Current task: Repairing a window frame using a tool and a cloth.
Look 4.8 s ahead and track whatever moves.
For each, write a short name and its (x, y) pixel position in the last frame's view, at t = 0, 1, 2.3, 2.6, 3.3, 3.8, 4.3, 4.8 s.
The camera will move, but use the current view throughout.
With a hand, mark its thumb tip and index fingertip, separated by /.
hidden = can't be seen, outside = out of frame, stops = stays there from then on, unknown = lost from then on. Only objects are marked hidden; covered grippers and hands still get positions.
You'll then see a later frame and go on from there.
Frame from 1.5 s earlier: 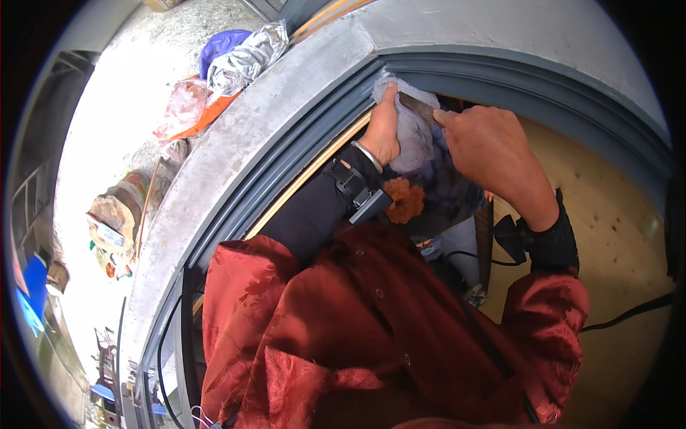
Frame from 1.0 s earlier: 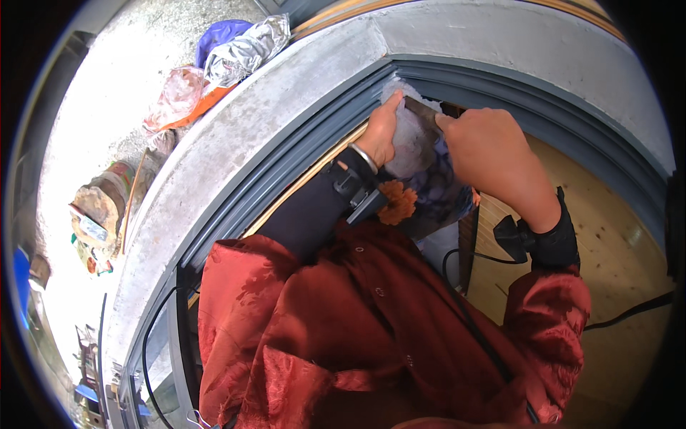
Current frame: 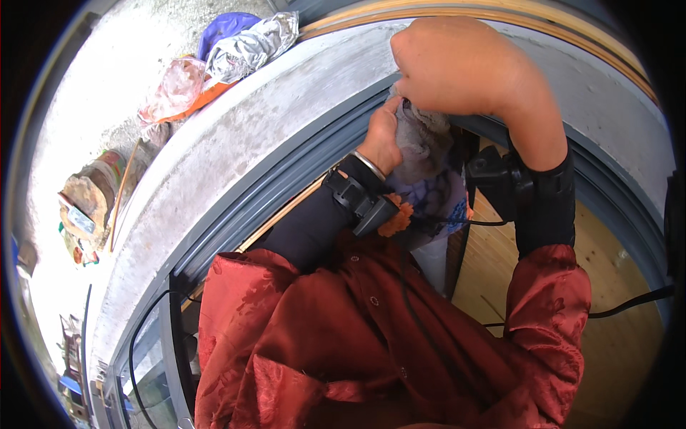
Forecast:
grey fluffy cloth: (420, 139) (434, 127) (400, 148) (430, 121) (429, 120) (416, 125) (431, 123) (410, 126)
flat dark metal tool: hidden (409, 79) (430, 137) (444, 92) (450, 81) (422, 101) (426, 86) (422, 95)
left hand: (402, 92)/(431, 96) (417, 103)/(442, 105) (397, 126)/(414, 128) (424, 95)/(442, 96) (413, 92)/(430, 94) (406, 102)/(423, 100) (425, 93)/(442, 98) (399, 101)/(419, 102)
right hand: (413, 74)/(426, 65) (378, 27)/(427, 38) (462, 126)/(489, 144) (465, 68)/(500, 92) (454, 46)/(496, 64) (443, 79)/(476, 90) (437, 72)/(471, 78) (419, 61)/(461, 67)

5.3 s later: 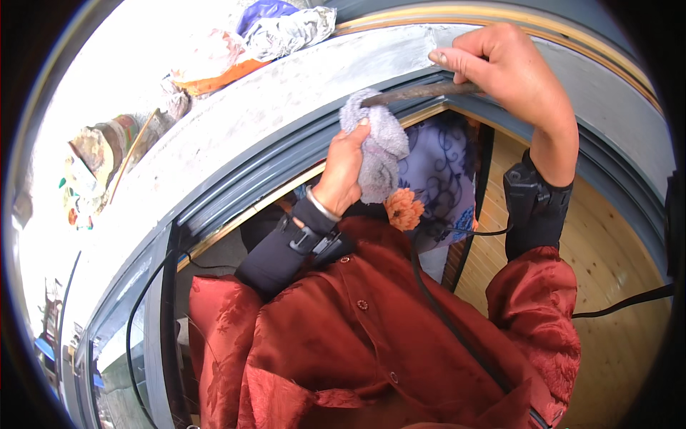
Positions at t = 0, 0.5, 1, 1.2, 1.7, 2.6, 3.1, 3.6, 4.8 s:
grey fluffy cloth: (377, 145) (328, 141) (330, 125) (340, 124) (380, 107) (437, 136) (446, 134) (453, 124) (446, 122)
flat dark metal tool: (420, 92) (382, 115) (390, 155) (396, 161) (408, 147) (470, 126) (485, 110) (475, 79) (458, 80)
left hand: (368, 121)/(386, 119) (327, 141)/(325, 124) (323, 138)/(301, 84) (326, 136)/(307, 80) (388, 131)/(357, 77) (441, 104)/(455, 121) (465, 89)/(464, 112) (459, 76)/(470, 90) (445, 74)/(460, 84)
right hand: (434, 52)/(470, 74) (432, 114)/(423, 117) (400, 175)/(401, 170) (402, 179)/(405, 175) (421, 190)/(416, 186) (492, 176)/(491, 152) (513, 146)/(505, 122) (503, 92)/(496, 84) (497, 95)/(500, 98)

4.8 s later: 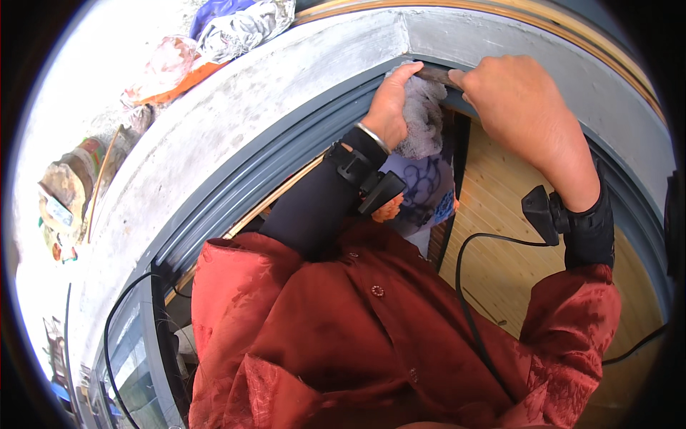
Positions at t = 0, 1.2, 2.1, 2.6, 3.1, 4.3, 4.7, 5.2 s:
grey fluffy cloth: (422, 116) (357, 136) (377, 128) (367, 129) (365, 134) (411, 125) (414, 121) (416, 115)
flat dark metal tool: (437, 75) (418, 165) (395, 182) (407, 159) (393, 176) (456, 118) (459, 104) (458, 77)
left hand: (419, 64)/(436, 73) (392, 152)/(378, 146) (370, 171)/(382, 145) (340, 116)/(355, 118) (338, 124)/(349, 119) (423, 75)/(439, 97) (426, 67)/(438, 86) (432, 64)/(441, 79)
right hand: (482, 91)/(485, 94) (438, 205)/(439, 182) (415, 212)/(409, 242) (427, 211)/(413, 190) (408, 213)/(407, 194) (474, 161)/(472, 137) (458, 142)/(463, 128) (491, 90)/(490, 87)

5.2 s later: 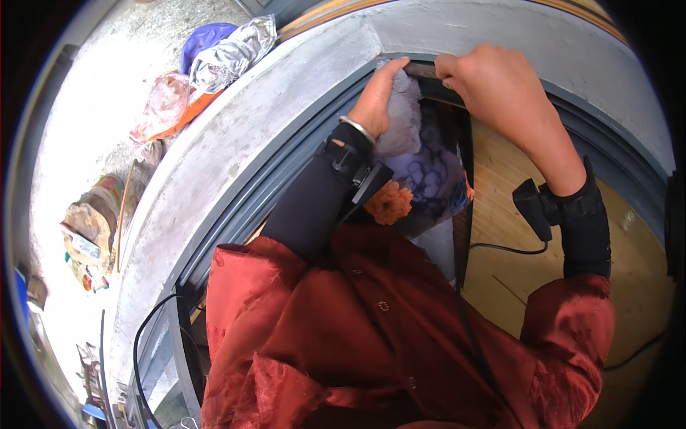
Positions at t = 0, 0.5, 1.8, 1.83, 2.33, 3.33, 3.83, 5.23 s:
grey fluffy cloth: (401, 114) (413, 109) (415, 84) (414, 82) (421, 84) (429, 90) (415, 83) (417, 89)
left hand: (405, 60)/(420, 73) (411, 61)/(417, 64) (430, 74)/(434, 74) (430, 74)/(434, 74) (433, 83)/(439, 86) (444, 92)/(446, 86) (433, 75)/(433, 74) (432, 83)/(438, 88)
right hand: (461, 77)/(460, 73) (467, 85)/(465, 79) (265, 4)/outside (254, 2)/outside (259, 18)/(264, 35) (276, 21)/(289, 42) outside outside

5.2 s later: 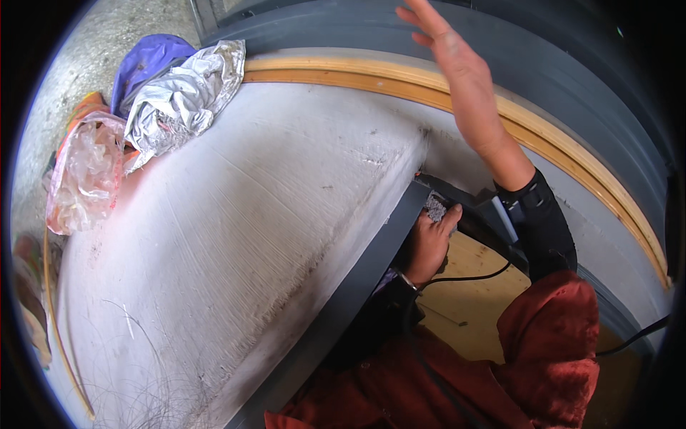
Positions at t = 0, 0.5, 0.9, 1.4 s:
left hand: (454, 210)/(454, 212) (449, 216)/(447, 212) (448, 206)/(445, 199) (447, 209)/(443, 198)
right hand: (432, 56)/(387, 27) (318, 217)/(291, 175) (478, 213)/(489, 169) (457, 248)/(456, 207)

